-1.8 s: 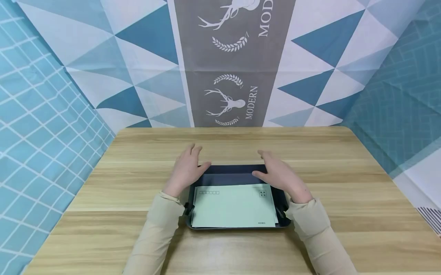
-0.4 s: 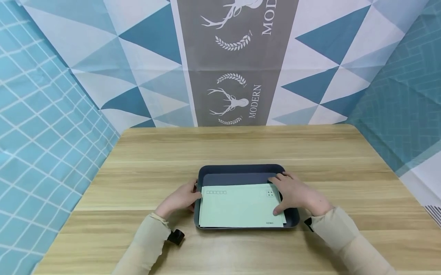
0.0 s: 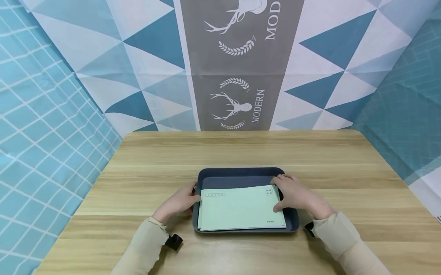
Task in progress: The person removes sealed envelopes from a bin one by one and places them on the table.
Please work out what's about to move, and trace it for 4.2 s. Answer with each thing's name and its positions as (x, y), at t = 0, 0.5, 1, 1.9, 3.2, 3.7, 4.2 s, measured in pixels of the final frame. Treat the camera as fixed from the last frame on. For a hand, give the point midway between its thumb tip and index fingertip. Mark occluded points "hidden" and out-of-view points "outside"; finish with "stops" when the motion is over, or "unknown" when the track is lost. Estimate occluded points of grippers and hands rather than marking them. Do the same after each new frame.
light green envelope: (241, 207) (241, 193) (246, 178) (243, 152) (244, 140) (242, 140) (240, 141)
right hand: (269, 198) (269, 187) (274, 172) (269, 150) (267, 138) (265, 137) (261, 144)

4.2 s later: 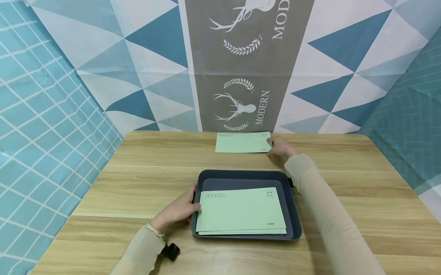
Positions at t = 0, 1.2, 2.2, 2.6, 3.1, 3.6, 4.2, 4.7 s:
right hand: (264, 147) (264, 144) (263, 188) (263, 199) (266, 199) (267, 195) (271, 188) (270, 191)

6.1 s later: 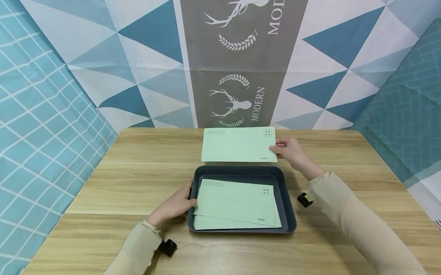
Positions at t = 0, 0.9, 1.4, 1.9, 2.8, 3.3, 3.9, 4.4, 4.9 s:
light green envelope: (239, 144) (241, 153) (239, 157) stops
right hand: (268, 147) (265, 154) (264, 159) (263, 162) (265, 162) (266, 161) (269, 154) (271, 173) (264, 192)

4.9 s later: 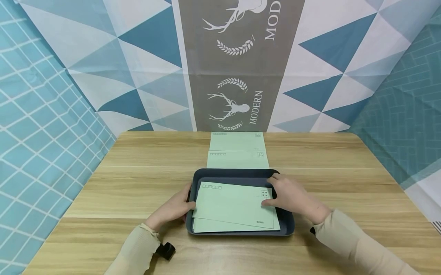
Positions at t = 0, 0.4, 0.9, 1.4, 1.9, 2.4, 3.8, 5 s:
light green envelope: (234, 205) (234, 205) (235, 205) (234, 205) (234, 204) (235, 201) (235, 190) (239, 182)
right hand: (262, 194) (259, 199) (260, 204) (261, 205) (260, 204) (260, 201) (263, 186) (267, 181)

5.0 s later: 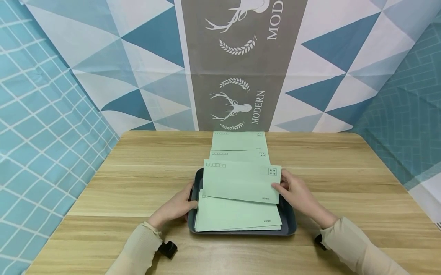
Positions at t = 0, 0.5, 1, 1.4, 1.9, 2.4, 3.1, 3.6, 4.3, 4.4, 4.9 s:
light green envelope: (241, 182) (244, 178) (248, 170) (246, 175) (246, 173) (248, 169) (258, 153) (268, 143) (275, 139) (276, 139) (283, 139)
right hand: (269, 181) (272, 175) (280, 171) (279, 169) (279, 168) (278, 166) (288, 154) (296, 147) (305, 146) (306, 146) (310, 147)

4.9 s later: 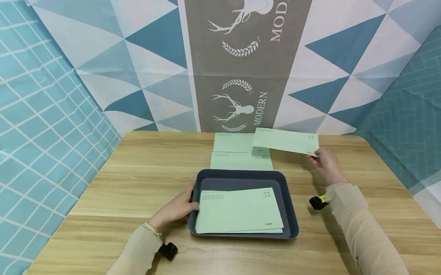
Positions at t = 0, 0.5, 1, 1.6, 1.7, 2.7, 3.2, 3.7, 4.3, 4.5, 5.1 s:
light green envelope: (286, 141) (291, 145) (294, 145) (297, 142) (298, 142) (297, 141) (298, 142) (296, 142) stops
right hand: (313, 150) (319, 148) (324, 148) (327, 144) (327, 144) (323, 146) (325, 149) (320, 147) (320, 147) (321, 147) (323, 145)

